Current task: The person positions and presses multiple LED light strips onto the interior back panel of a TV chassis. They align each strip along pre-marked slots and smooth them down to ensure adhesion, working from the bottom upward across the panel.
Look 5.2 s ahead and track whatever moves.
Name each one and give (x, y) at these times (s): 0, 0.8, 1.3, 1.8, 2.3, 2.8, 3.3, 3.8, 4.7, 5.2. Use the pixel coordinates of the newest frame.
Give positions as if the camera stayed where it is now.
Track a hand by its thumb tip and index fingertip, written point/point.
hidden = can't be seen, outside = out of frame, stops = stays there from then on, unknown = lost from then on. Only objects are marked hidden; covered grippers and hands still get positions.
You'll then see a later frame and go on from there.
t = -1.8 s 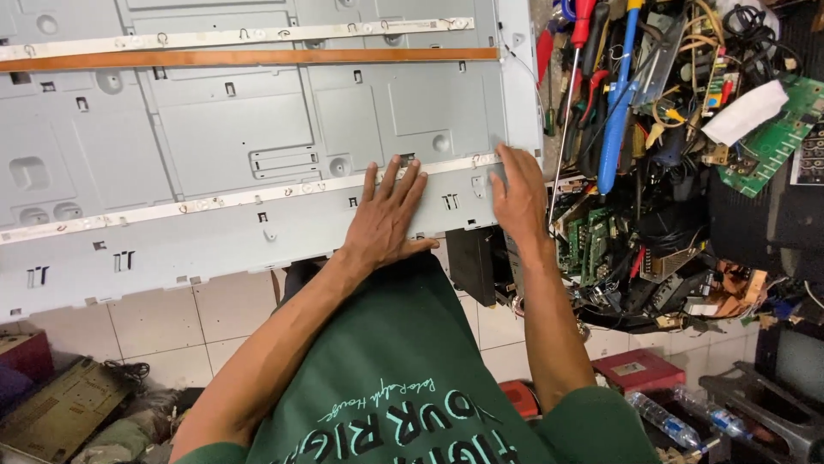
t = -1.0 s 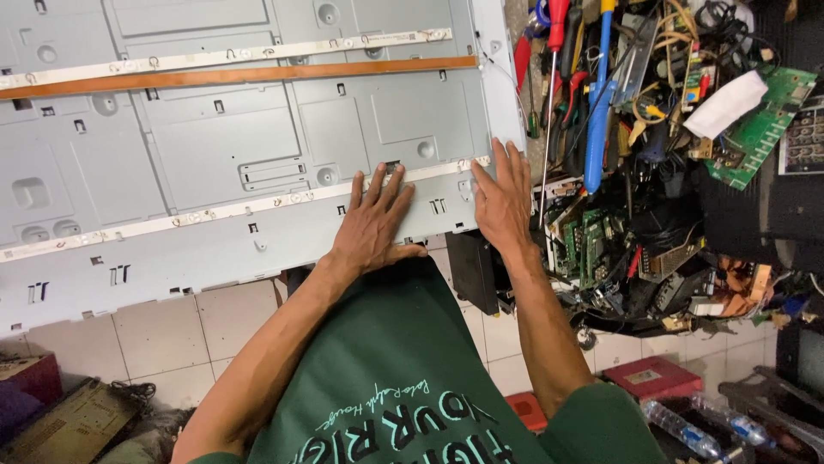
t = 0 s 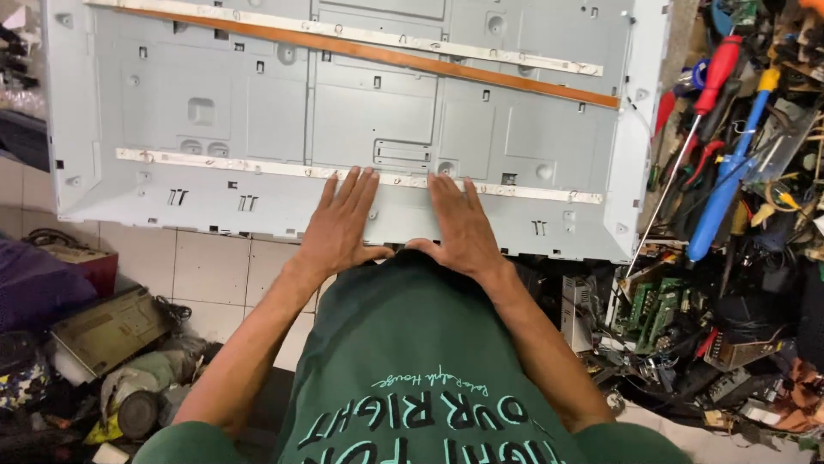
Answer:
left hand: (396, 258)/(381, 176) (325, 250)/(299, 169) (271, 249)/(235, 169) (232, 242)/(193, 160) (223, 242)/(189, 160) (211, 239)/(191, 167) (201, 235)/(185, 164) (131, 224)/(88, 146) (131, 224)/(90, 150) (121, 221)/(90, 153)
right hand: (402, 245)/(426, 180) (335, 257)/(341, 175) (269, 259)/(269, 169) (259, 241)/(239, 165) (240, 246)/(233, 166) (253, 230)/(221, 163) (247, 227)/(212, 161) (191, 232)/(148, 158) (197, 228)/(151, 162) (186, 239)/(155, 163)

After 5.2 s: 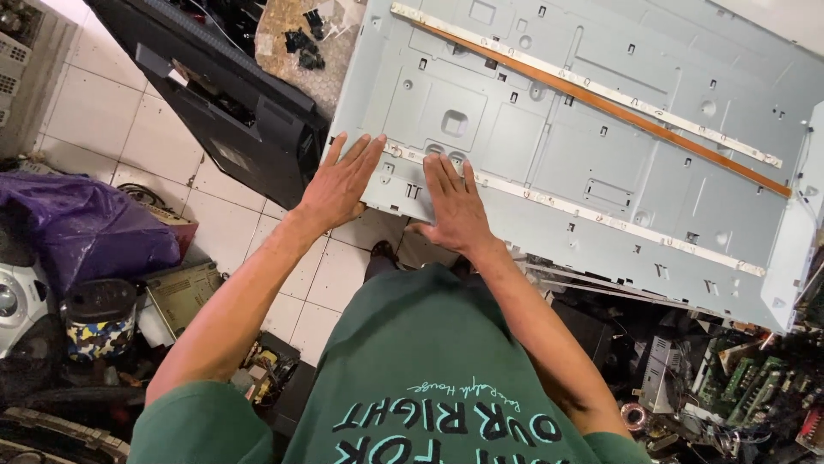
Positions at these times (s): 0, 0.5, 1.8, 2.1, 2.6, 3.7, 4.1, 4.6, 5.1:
left hand: (359, 204)/(383, 141) (364, 210)/(402, 144) (391, 201)/(387, 128) (400, 212)/(401, 144) (413, 229)/(427, 160) (424, 229)/(447, 167) (430, 233)/(446, 157) (387, 220)/(377, 128) (386, 216)/(376, 128)
right hand: (409, 232)/(422, 161) (408, 232)/(422, 161) (407, 232)/(425, 161) (407, 230)/(424, 160) (415, 225)/(426, 161) (473, 240)/(491, 178) (456, 238)/(461, 169) (423, 226)/(421, 157) (424, 221)/(420, 155)

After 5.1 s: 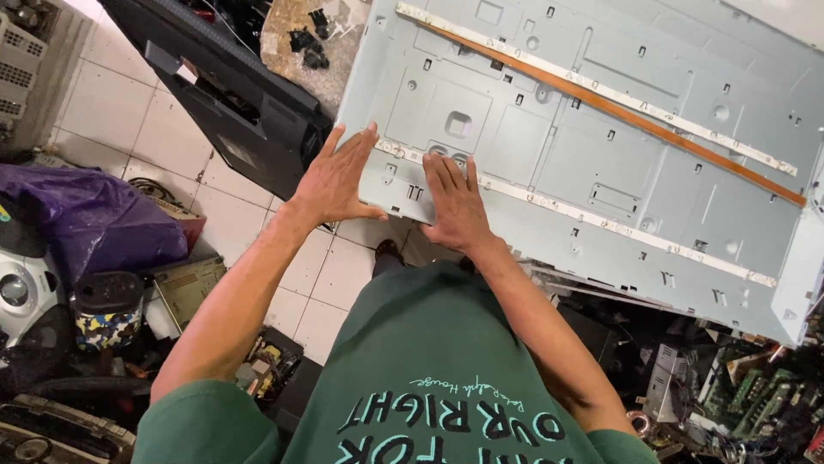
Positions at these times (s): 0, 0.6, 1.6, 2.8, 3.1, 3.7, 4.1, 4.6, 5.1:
white LED strip with orange backing: (609, 108) (609, 108) (609, 108) (609, 108) (609, 108) (609, 108) (609, 108) (617, 117) (612, 125)
left hand: (386, 218)/(378, 130) (420, 238)/(424, 154) (495, 266)/(515, 192) (579, 284)/(594, 218) (621, 307)/(654, 236) (660, 311)/(666, 254) (649, 317)/(667, 258) (618, 134)/(625, 125) (619, 142)/(623, 132)
right hand: (425, 224)/(421, 158) (437, 247)/(483, 170) (528, 261)/(576, 202) (603, 280)/(652, 232) (640, 304)/(707, 249) (671, 309)/(734, 259) (692, 323)/(744, 265) (745, 170)/(752, 155) (745, 151)/(751, 147)

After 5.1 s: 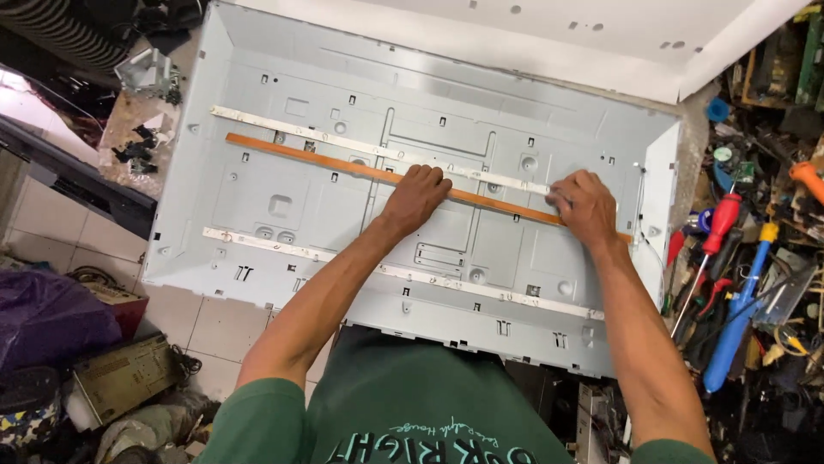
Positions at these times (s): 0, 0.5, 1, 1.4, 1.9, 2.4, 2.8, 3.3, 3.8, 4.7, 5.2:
white LED strip with orange backing: (422, 184) (410, 189) (411, 177) (410, 175) (410, 172) (413, 172) (412, 172) (414, 172) (423, 168) (376, 152) (421, 196)
white LED strip: (412, 159) (432, 130) stops
left hand: (441, 197)/(442, 188) (441, 194)/(441, 196) (433, 179)/(433, 180) (432, 174)/(435, 176) (439, 179)/(439, 174) (437, 180)/(440, 173) (437, 180)/(438, 172) (436, 179)/(438, 172) (451, 175)/(452, 168) (399, 150)/(405, 146) (419, 205)/(421, 205)
right hand: (549, 194)/(553, 190) (566, 158)/(574, 150) (636, 237)/(641, 222) (622, 230)/(620, 219) (617, 226)/(616, 215) (627, 231)/(635, 206) (626, 230)/(633, 212) (631, 237)/(632, 223) (640, 250)/(647, 237) (498, 235)/(515, 206) (507, 218)/(507, 207)

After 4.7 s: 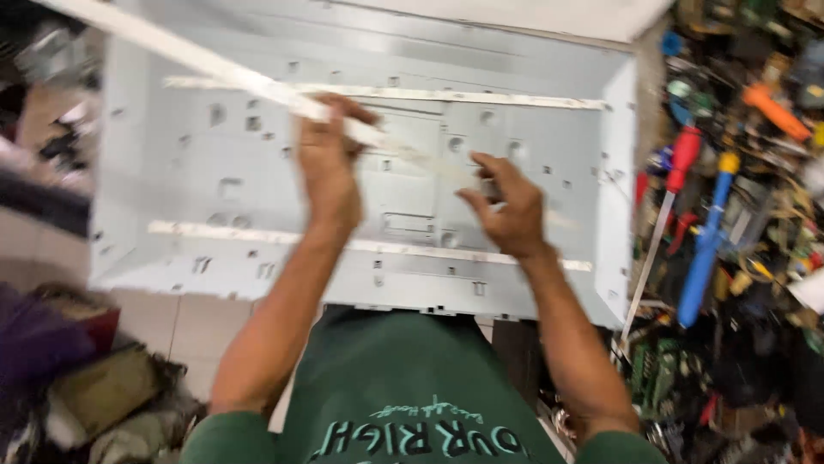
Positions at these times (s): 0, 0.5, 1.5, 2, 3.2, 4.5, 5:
white LED strip with orange backing: (315, 110) (381, 162) (375, 156) stops
left hand: (338, 103)/(345, 99) (380, 172)/(383, 173) (266, 146)/(267, 135) stops
right hand: (460, 190)/(473, 156) (472, 176)/(471, 164) (468, 170)/(469, 158) stops

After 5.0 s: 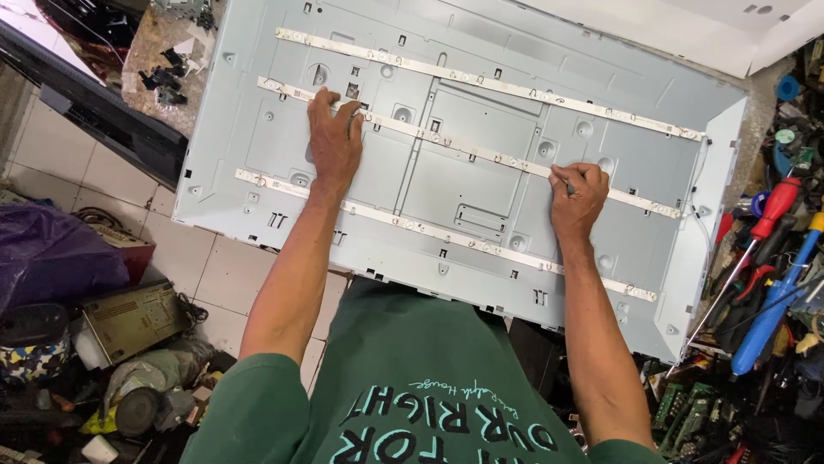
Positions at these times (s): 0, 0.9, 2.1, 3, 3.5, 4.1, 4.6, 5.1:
left hand: (358, 115)/(356, 108) (362, 115)/(357, 107) (470, 146)/(470, 143) (471, 145)/(474, 146) (540, 170)/(541, 168) stops
right hand: (550, 174)/(552, 168) (552, 173)/(553, 169) (552, 174)/(556, 172) (604, 188)/(604, 189) (679, 209)/(678, 205) (663, 214)/(656, 199) (650, 212)/(645, 196) (667, 212)/(692, 196)

